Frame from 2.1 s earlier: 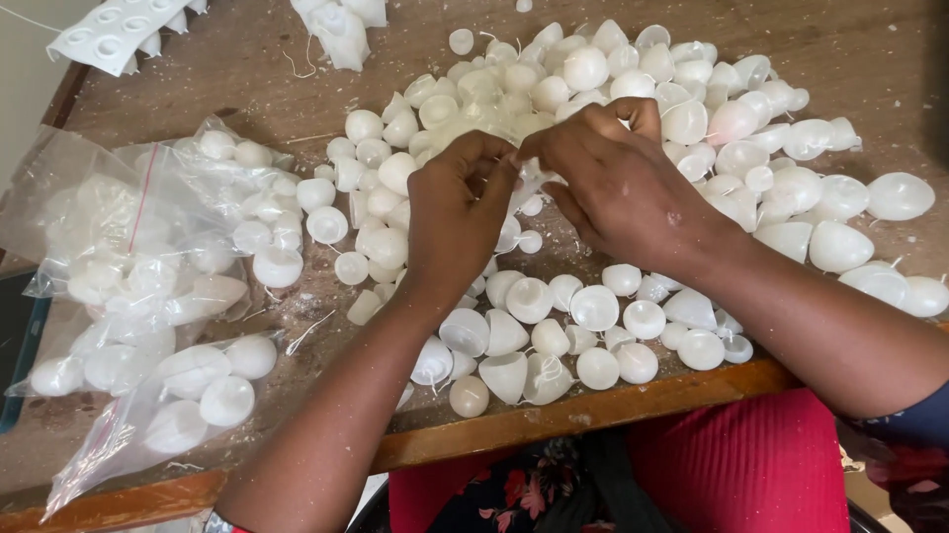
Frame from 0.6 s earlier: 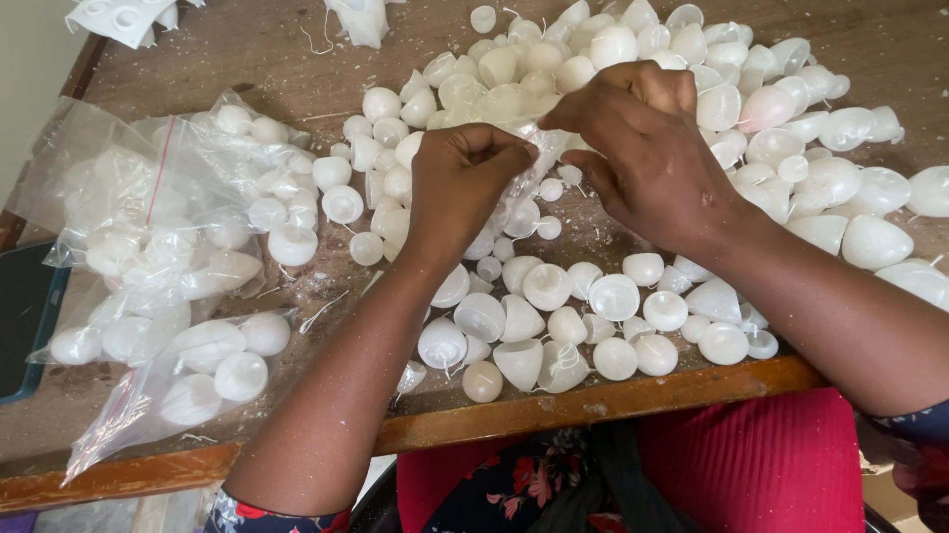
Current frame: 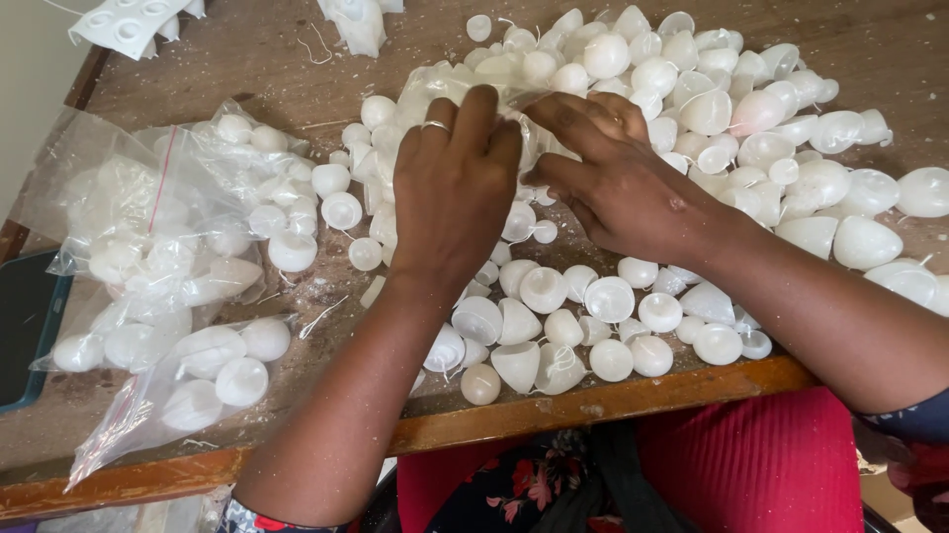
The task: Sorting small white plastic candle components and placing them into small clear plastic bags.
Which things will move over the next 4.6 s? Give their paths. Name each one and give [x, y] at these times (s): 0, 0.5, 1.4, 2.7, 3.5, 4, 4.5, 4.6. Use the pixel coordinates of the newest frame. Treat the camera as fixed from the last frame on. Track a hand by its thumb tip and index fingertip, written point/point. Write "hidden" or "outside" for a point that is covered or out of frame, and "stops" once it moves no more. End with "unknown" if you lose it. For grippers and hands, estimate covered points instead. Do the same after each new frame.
clear zip bag with red seal: [482, 118] [516, 125] [523, 108] [521, 126] [537, 140] [539, 158] [548, 166] [548, 173]
crescent-shaped white candle piece: hidden [611, 179] [578, 157] [503, 141] hidden hidden hidden hidden
white dome candle piece: hidden hidden hidden hidden hidden [688, 82] [557, 143] [548, 148]
left hand: [503, 146]/[501, 153] [494, 186]/[521, 127] [503, 182]/[546, 108] [470, 171]/[522, 71] [498, 179]/[527, 90] [504, 185]/[530, 97] [519, 184]/[541, 102] [523, 186]/[547, 106]
right hand: [549, 199]/[525, 178] [628, 126]/[574, 145] [594, 153]/[607, 136] [561, 234]/[521, 185] [565, 167]/[526, 139] [684, 82]/[677, 63] [562, 172]/[566, 113] [549, 191]/[543, 130]

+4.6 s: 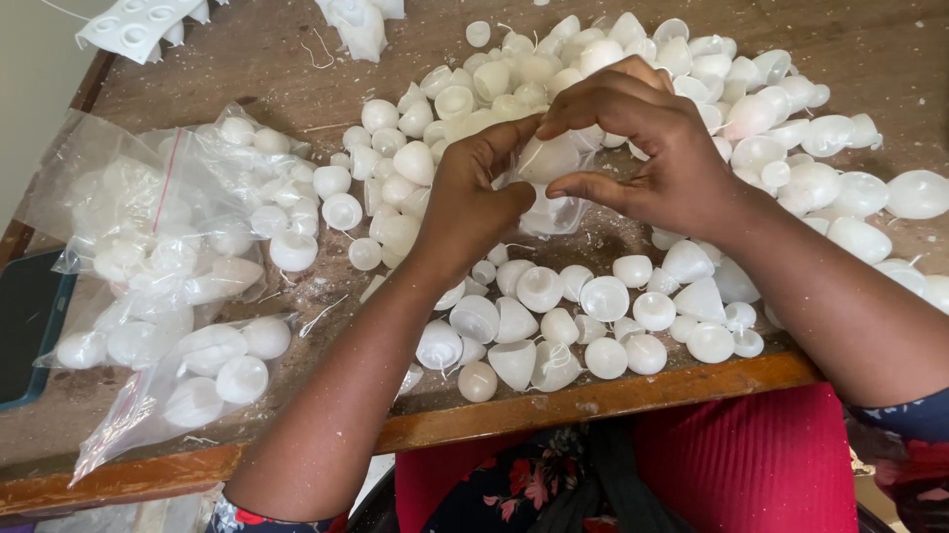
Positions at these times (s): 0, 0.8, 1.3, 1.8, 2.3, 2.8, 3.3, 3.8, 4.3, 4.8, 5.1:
clear zip bag with red seal: [552, 181] [560, 163] [568, 177] [580, 177] [580, 180] [574, 179] [574, 180] [570, 186] [561, 184] [567, 188] [569, 192]
crescent-shaped white candle piece: hidden [545, 192] [545, 239] stops
small round white candle piece: hidden hidden hidden hidden [667, 173] [647, 170] [639, 77] [584, 137] [559, 203] stops
left hand: [527, 193]/[551, 115] [502, 178]/[549, 114] [498, 168]/[542, 142] [567, 183]/[544, 162] [573, 188]/[548, 169] [564, 188]/[548, 168] [567, 190]/[550, 171] [568, 193]/[551, 176] [524, 147]/[515, 150] [510, 144]/[510, 148] [528, 146]/[525, 144]
right hand: [553, 198]/[548, 139] [620, 117]/[599, 106] [661, 61]/[640, 61] [673, 134]/[668, 117] [647, 60]/[648, 62] [647, 202]/[620, 164] [636, 109]/[630, 77] [604, 121]/[606, 94] [614, 128]/[613, 123] [606, 131]/[623, 66] [583, 155]/[577, 121]

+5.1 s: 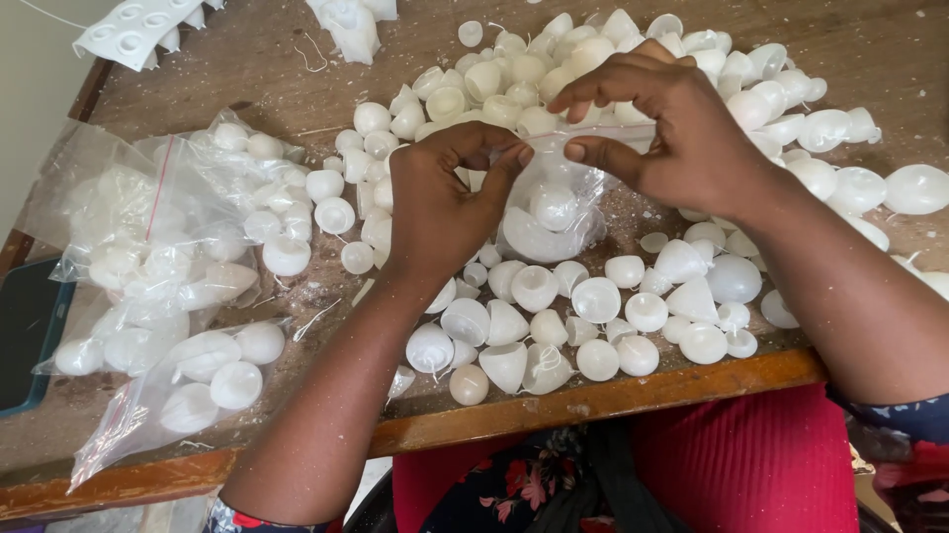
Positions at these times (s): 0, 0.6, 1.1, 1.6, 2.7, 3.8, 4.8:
clear zip bag with red seal: [556, 192] [554, 211] [551, 200] [543, 191] [422, 141] [202, 258] [202, 258]
crescent-shaped white candle piece: [534, 241] [532, 246] [529, 244] [522, 240] [435, 199] hidden hidden
small round white candle piece: [553, 206] [556, 217] [553, 214] [541, 208] [438, 158] hidden hidden
left hand: [517, 147]/[514, 145] [541, 165]/[534, 152] [529, 157]/[520, 147] [510, 145]/[502, 138] [399, 101]/[393, 121] [325, 139]/[350, 110] outside/[948, 367]
right hand: [573, 153]/[565, 120] [562, 157]/[567, 153] [568, 149]/[575, 144] [581, 142]/[586, 130] [610, 73]/[612, 66] [629, 78]/[608, 75] [937, 326]/[938, 317]

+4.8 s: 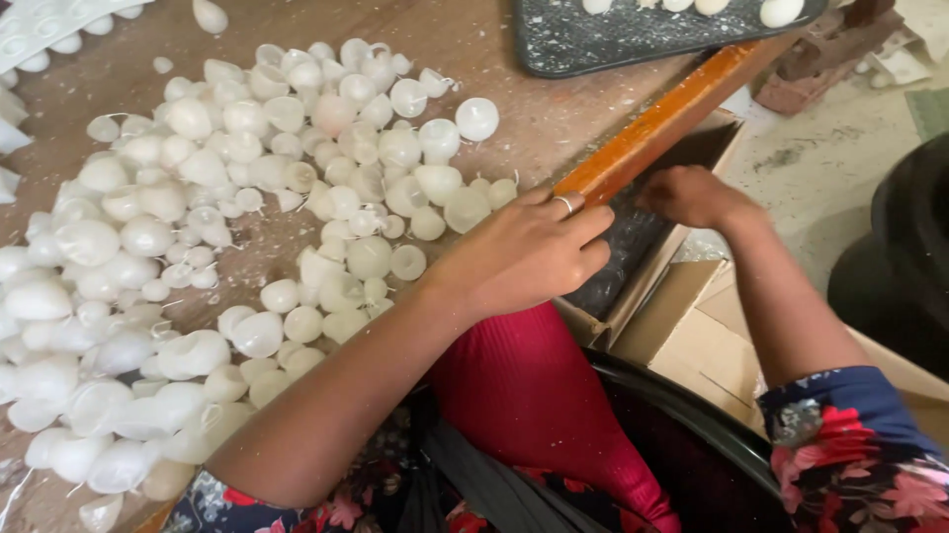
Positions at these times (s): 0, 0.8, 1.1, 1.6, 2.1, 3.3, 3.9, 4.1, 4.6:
clear zip bag with red seal: hidden hidden hidden [610, 272] [335, 179] [198, 298] [204, 296] [218, 292] [198, 296]
small white ball candle piece: hidden hidden hidden hidden hidden hidden [136, 201] [136, 201] [171, 203]
left hand: [576, 259]/[575, 256] [575, 257]/[583, 261] [580, 245]/[591, 251] [594, 188]/[598, 156] [321, 276]/[273, 119] [149, 257]/[145, 240] [145, 253]/[138, 244] [155, 256]/[150, 245] [158, 254]/[152, 244]
right hand: [644, 206]/[647, 198] [581, 272]/[570, 256] [572, 276]/[557, 249] [653, 248]/[635, 228] [417, 136]/[411, 114] [205, 229]/[242, 239] [243, 226]/[257, 224] [241, 224]/[259, 221] [251, 207]/[192, 175]

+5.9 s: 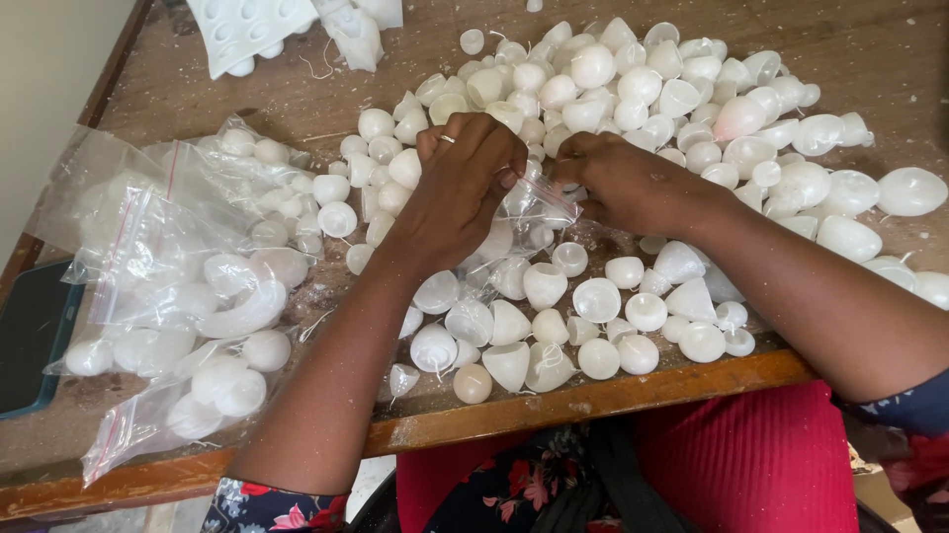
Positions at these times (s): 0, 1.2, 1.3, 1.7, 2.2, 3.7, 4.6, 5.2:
clear zip bag with red seal: [519, 225] [513, 237] [513, 236] [512, 236] [511, 239] [508, 226] [541, 157] [541, 169]
left hand: [505, 180]/[519, 168] [509, 185]/[518, 173] [509, 185]/[518, 172] [509, 188]/[520, 170] [506, 186]/[526, 157] [512, 170]/[521, 159] [484, 136]/[480, 90] [496, 133]/[483, 125]
right hand: [584, 222]/[542, 173] [575, 157]/[556, 144] [581, 180]/[562, 166] [548, 191]/[539, 153] [539, 210]/[511, 138] [539, 175]/[527, 137] [613, 79]/[616, 77] [612, 95]/[609, 107]

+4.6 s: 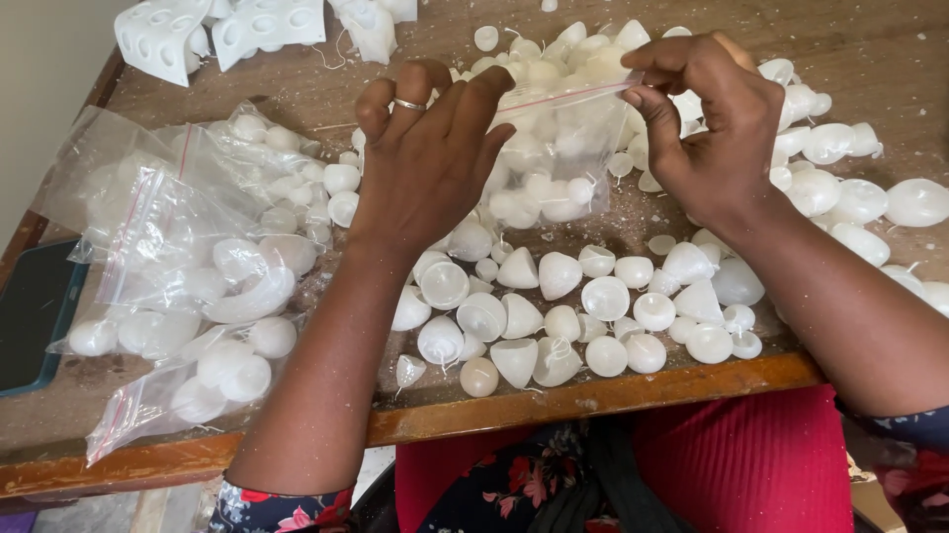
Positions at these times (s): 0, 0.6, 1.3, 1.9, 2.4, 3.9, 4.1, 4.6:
clear zip bag with red seal: [556, 155] [555, 168] [548, 173] [547, 174] [546, 177] [559, 187] [553, 181] [545, 174]
left hand: [499, 133]/[499, 86] [512, 130]/[499, 121] [499, 121]/[489, 107] [489, 122]/[480, 123] [506, 130]/[498, 123] [536, 150]/[531, 141] [526, 139]/[521, 129] [512, 130]/[506, 119]
right hand: [632, 81]/[636, 79] [628, 97]/[625, 109] [580, 139]/[593, 134] [577, 140]/[585, 130] [576, 142]/[586, 134] [568, 156]/[584, 146] [578, 145]/[596, 137] [584, 134]/[602, 131]

